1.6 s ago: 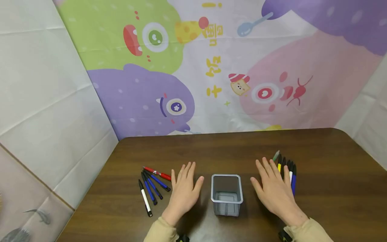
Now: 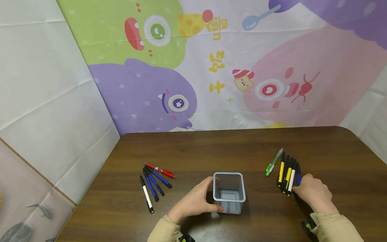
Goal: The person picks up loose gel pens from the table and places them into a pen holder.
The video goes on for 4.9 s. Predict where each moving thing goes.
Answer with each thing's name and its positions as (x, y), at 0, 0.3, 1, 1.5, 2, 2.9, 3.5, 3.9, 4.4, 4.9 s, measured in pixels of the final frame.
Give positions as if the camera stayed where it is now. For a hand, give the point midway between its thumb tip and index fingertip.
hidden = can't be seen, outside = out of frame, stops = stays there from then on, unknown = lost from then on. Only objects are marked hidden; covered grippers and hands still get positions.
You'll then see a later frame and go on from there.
blue gel pen: hidden hidden (305, 171) (299, 159) (280, 162) (243, 178) (239, 185) (238, 185) (238, 186) (238, 188)

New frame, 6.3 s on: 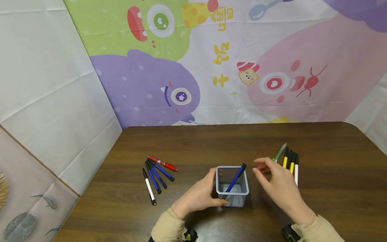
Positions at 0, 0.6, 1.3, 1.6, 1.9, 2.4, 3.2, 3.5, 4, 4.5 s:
right hand: (249, 163) (277, 158) (286, 166) (285, 170) (284, 171) (282, 171) (285, 175) stops

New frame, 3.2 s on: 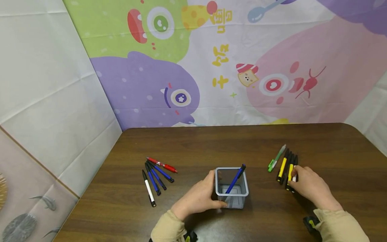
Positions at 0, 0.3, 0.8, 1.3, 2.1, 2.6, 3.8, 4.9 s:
white gel pen: (294, 176) (295, 176) (296, 169) (299, 169) (303, 168) (306, 162) (296, 162) (256, 161)

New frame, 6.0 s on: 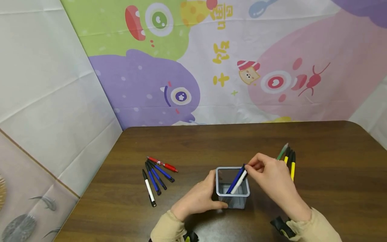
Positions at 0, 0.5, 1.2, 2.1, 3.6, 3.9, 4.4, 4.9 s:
yellow gel pen: (293, 169) (293, 169) (293, 169) (293, 169) (294, 168) (294, 168) (296, 168) (299, 163)
right hand: (242, 164) (241, 164) (240, 163) (272, 152) (288, 177) (287, 179) (288, 178) (296, 169)

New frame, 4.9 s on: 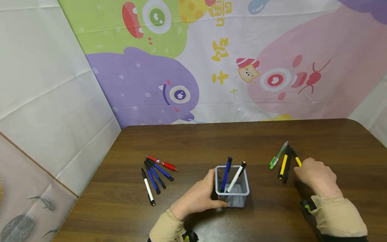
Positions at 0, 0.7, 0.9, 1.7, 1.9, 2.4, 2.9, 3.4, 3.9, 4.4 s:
yellow gel pen: (299, 162) (299, 156) (301, 155) (291, 152) (287, 150) (271, 153) (260, 159) (246, 174) (239, 179) hidden
right hand: (295, 168) (301, 151) (302, 146) (298, 133) (296, 132) (288, 133) (273, 139) (251, 153) (243, 161) unknown

